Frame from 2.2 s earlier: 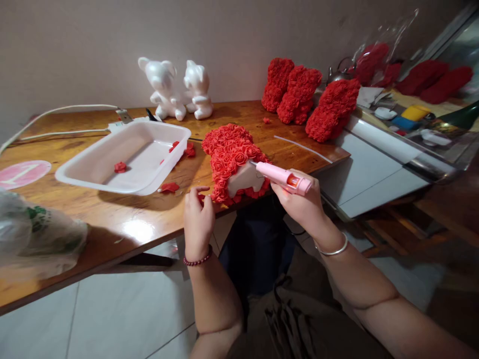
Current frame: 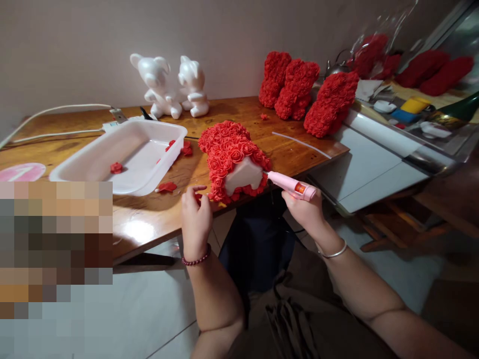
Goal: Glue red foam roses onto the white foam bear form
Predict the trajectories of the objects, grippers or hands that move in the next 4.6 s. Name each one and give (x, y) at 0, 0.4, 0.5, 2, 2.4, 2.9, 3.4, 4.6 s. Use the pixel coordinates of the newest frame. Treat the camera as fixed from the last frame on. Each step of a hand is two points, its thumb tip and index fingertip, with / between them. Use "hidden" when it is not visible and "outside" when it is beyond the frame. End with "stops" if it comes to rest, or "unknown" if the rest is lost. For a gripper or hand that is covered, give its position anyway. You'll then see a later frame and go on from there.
pink hot glue gun: (295, 186) (296, 186) (291, 183) (292, 135) (281, 138) (286, 138) (293, 139) (293, 139)
red foam rose: (198, 196) (199, 197) (199, 197) (187, 196) (210, 203) (247, 173) (245, 169) (246, 157)
left hand: (203, 198)/(205, 189) (204, 198)/(206, 189) (204, 198)/(206, 189) (191, 197)/(186, 185) (221, 201)/(212, 200) (255, 179)/(239, 172) (250, 175)/(243, 164) (249, 162)/(245, 160)
right hand: (286, 192)/(292, 200) (283, 187)/(290, 198) (280, 185)/(287, 196) (285, 141)/(286, 140) (277, 145)/(280, 142) (277, 137)/(274, 136) (228, 128)/(221, 130) unknown

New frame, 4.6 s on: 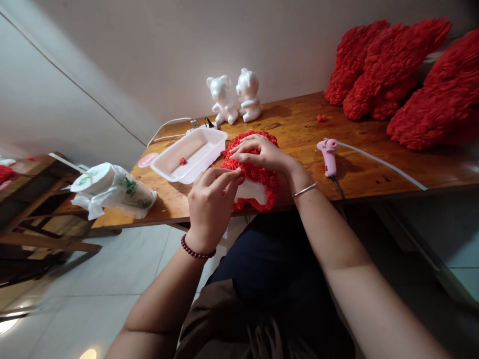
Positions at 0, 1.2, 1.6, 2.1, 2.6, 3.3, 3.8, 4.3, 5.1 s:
left hand: (241, 178)/(241, 175) (231, 174)/(238, 175) (234, 177)/(232, 164) (236, 178)/(237, 173) (232, 183)/(238, 185) (232, 183)/(239, 184) (234, 184)/(241, 183) (233, 180)/(241, 181) (235, 178)/(236, 177)

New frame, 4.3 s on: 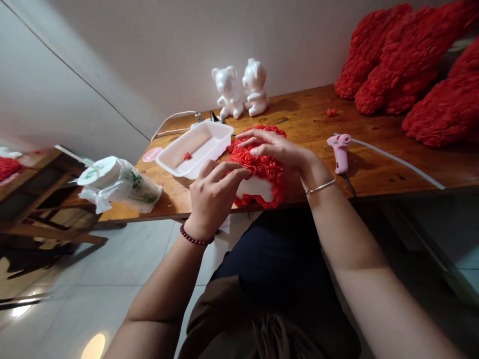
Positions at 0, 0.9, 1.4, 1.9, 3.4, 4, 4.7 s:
red foam rose: hidden hidden hidden hidden hidden (179, 146) (212, 200)
left hand: (242, 175)/(250, 176) (244, 173)/(245, 172) (244, 172)/(244, 169) (244, 180)/(245, 169) (209, 156)/(204, 142) (198, 151)/(194, 148) (221, 205)/(209, 202)
right hand: (248, 154)/(234, 141) (237, 150)/(241, 159) unknown

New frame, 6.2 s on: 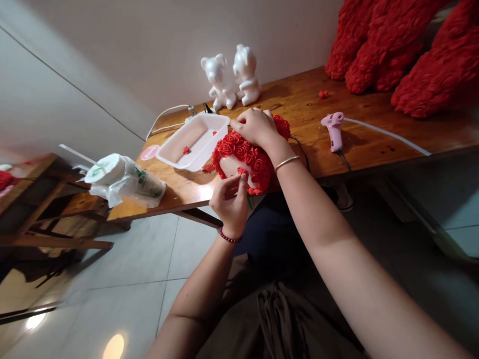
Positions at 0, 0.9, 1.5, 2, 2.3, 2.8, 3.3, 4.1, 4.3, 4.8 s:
left hand: (245, 177)/(241, 177) (251, 174)/(251, 175) (249, 176)/(252, 175) (246, 176)/(249, 171) (246, 175)/(252, 172) (247, 174)/(250, 173) (246, 180)/(243, 171) unknown
right hand: (229, 119)/(239, 132) (225, 116)/(237, 130) (224, 119)/(236, 131) (226, 120)/(237, 132) (225, 120)/(237, 132) (226, 119)/(238, 133) (230, 122)/(241, 134) (238, 127)/(243, 137) stops

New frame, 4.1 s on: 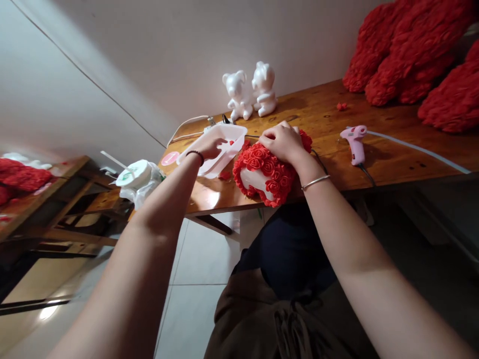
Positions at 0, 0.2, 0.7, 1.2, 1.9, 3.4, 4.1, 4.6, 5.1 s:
red foam rose: hidden hidden (219, 136) (256, 181) (261, 181) hidden hidden hidden hidden

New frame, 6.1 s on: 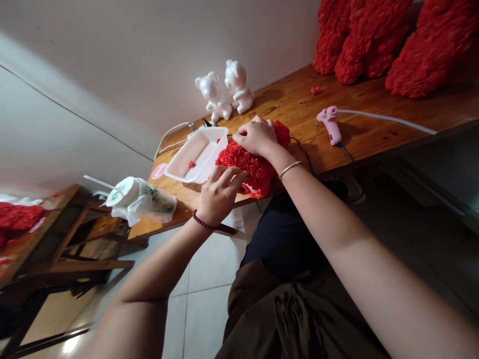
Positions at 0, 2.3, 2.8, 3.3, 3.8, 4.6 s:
red foam rose: (218, 141) (243, 171) (240, 167) (235, 170) hidden hidden
left hand: (238, 180)/(248, 174) (237, 181)/(238, 181) (239, 171)/(237, 177) (234, 171)/(232, 179) (231, 172)/(230, 177) (229, 171)/(227, 174)
right hand: (233, 134)/(240, 143) (246, 128)/(251, 139) (241, 130)/(243, 140) (233, 135)/(239, 144) stops

